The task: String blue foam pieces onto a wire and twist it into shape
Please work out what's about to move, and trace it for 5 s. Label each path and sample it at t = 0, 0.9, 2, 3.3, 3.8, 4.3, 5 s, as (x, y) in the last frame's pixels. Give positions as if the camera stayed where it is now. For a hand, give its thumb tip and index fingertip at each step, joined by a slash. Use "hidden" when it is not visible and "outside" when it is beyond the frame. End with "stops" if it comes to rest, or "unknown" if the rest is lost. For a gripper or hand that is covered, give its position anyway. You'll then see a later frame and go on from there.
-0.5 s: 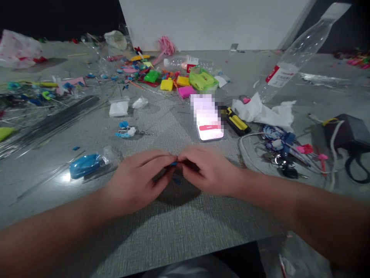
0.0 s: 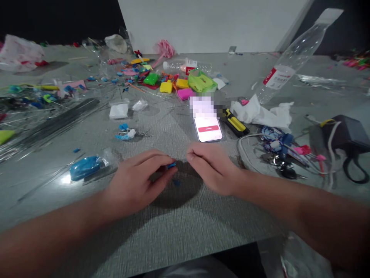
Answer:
small blue foam lump: (172, 164) (172, 165) hidden (170, 157) stops
left hand: (172, 171)/(174, 167) (170, 169)/(174, 164) (167, 164)/(174, 159) (170, 160)/(172, 163) (179, 173)/(178, 180) (176, 175)/(177, 181) (173, 177)/(172, 186)
right hand: (189, 156)/(198, 169) (179, 169)/(178, 172) (185, 153)/(180, 160) (178, 163)/(186, 167) (172, 180)/(179, 174) (178, 185)/(173, 180) (179, 184)/(177, 180)

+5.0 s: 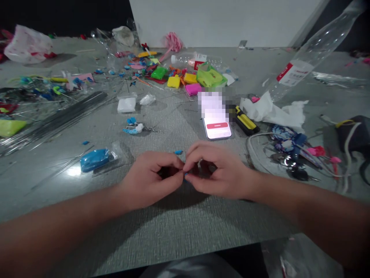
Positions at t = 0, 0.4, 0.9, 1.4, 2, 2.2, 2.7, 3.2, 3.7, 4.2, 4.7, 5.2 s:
small blue foam rosette: (186, 179) (186, 179) (186, 179) (188, 181) (190, 173) (190, 176) (191, 180) (192, 182) (192, 180) (195, 189) (195, 191) (188, 177)
left hand: (182, 172)/(181, 181) (186, 186)/(186, 190) (177, 177)/(181, 177) (182, 182)/(189, 180) (187, 177)/(191, 177) (186, 180)/(190, 181) (187, 184)/(189, 182) (187, 186)/(189, 183) (188, 186)/(190, 184) (191, 193)/(197, 194) (194, 196)/(197, 202) (178, 180)/(190, 176)
right hand: (189, 179)/(188, 175) (196, 196)/(194, 182) (194, 176)/(192, 179) (198, 173)/(198, 177) (207, 192)/(211, 190) (201, 194)/(210, 194) (198, 193)/(205, 196) (196, 190)/(204, 194) (197, 203)/(210, 200) (195, 200)/(211, 200) (193, 204)/(209, 202) (196, 154)/(218, 165)

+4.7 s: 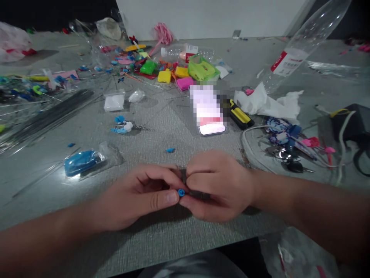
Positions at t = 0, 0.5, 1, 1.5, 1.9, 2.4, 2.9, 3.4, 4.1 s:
small blue foam rosette: (182, 192) (179, 176) (174, 170) stops
left hand: (182, 197)/(186, 203) (170, 179)/(183, 174) (168, 154)/(172, 146) (170, 157)/(175, 151) (171, 158)/(177, 149) (170, 157)/(173, 153) (166, 153)/(173, 146) (167, 159)/(178, 153) (168, 154)/(176, 146)
right hand: (182, 205)/(200, 201) (186, 151)/(209, 162) (184, 151)/(204, 160) (177, 150)/(176, 156) (178, 154)/(176, 158) (195, 134)/(204, 152) (184, 146)/(182, 151) (178, 154)/(179, 155) (188, 151)/(197, 165)

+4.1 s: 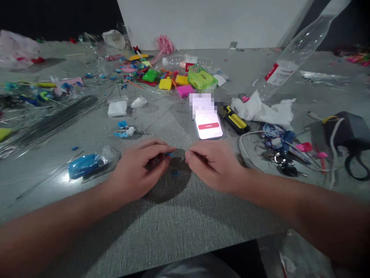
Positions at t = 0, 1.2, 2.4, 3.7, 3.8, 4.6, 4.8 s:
left hand: (168, 157)/(176, 150) (175, 164)/(177, 171) (176, 180)/(175, 188) (174, 177)/(179, 173) (173, 175)/(179, 173) (177, 175)/(180, 167) (175, 175)/(181, 166)
right hand: (188, 155)/(196, 168) (181, 157)/(182, 164) (175, 185)/(174, 171) (184, 161)/(180, 161) (184, 160)/(183, 162) (180, 188)/(182, 187) (181, 184)/(181, 181)

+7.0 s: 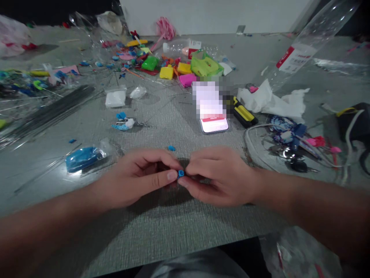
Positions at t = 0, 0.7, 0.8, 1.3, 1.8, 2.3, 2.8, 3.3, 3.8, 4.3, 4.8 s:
small blue foam rosette: (181, 173) (179, 175) (179, 173) (180, 175) (180, 175) (180, 175) (180, 175) (180, 175) (182, 177) (174, 169) (178, 177)
small blue foam lump: (172, 148) (172, 148) (172, 148) (172, 148) (173, 147) (176, 152) (175, 154) (175, 155) (174, 154) (173, 153) (172, 152)
left hand: (178, 173)/(181, 176) (172, 181)/(179, 178) (170, 178)/(178, 174) (171, 170)/(181, 166) (169, 150)/(171, 148) (175, 157)/(175, 154) (175, 159)/(177, 158) (169, 159)/(171, 159) (173, 183)/(187, 175) (171, 171)/(178, 167) (177, 179)/(183, 176)
right hand: (183, 184)/(197, 187) (188, 153)/(201, 164) (187, 149)/(191, 157) (188, 152)/(182, 157) (183, 156)/(180, 152) (182, 156)/(178, 156) (191, 150)/(199, 160) (184, 153)/(185, 154) (189, 148)/(190, 149) (183, 157)/(176, 157) (178, 179)/(177, 180)

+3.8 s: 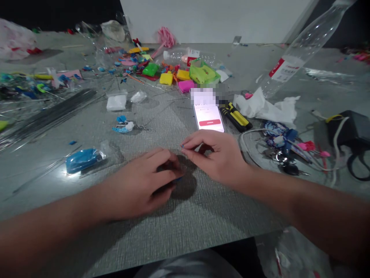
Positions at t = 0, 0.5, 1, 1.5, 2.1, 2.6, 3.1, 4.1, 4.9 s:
small blue foam rosette: (179, 178) (171, 170) (175, 178) (173, 169) (175, 162) (172, 166) (175, 170) stops
left hand: (171, 184)/(184, 177) (169, 173)/(175, 169) (174, 180)/(179, 177) (171, 172)/(180, 165) (170, 165)/(179, 161) (169, 170)/(176, 163) (172, 174)/(180, 163) (169, 170)/(177, 162) (170, 169)/(177, 164)
right hand: (186, 151)/(186, 152) (180, 159)/(174, 159) (175, 180)/(174, 181) (174, 171)/(171, 171) (174, 172)/(177, 174) (175, 166)/(175, 170) (176, 165)/(177, 172) (175, 170)/(172, 168) (178, 158)/(174, 155)

